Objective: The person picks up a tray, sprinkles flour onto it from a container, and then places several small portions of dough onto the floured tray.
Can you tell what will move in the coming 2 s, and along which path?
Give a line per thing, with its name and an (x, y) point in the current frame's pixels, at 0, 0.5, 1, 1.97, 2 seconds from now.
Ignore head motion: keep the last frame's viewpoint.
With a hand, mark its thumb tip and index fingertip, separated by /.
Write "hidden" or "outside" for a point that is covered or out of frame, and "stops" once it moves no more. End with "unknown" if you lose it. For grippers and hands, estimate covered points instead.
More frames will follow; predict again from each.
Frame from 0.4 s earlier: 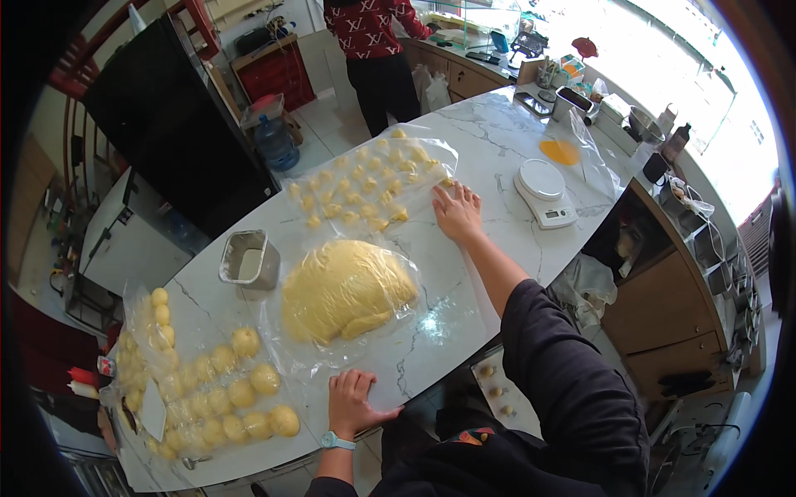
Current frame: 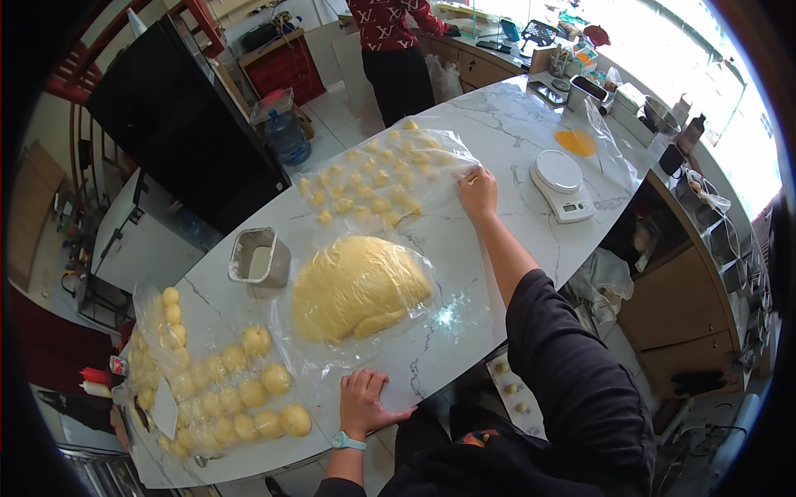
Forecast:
small yellow dough piece: (469, 178) (477, 282) (493, 263) hidden hidden
right hand: (464, 175)/(469, 171) (484, 270)/(487, 263) (487, 253)/(492, 247) (470, 271)/(475, 264) (470, 283)/(475, 276)

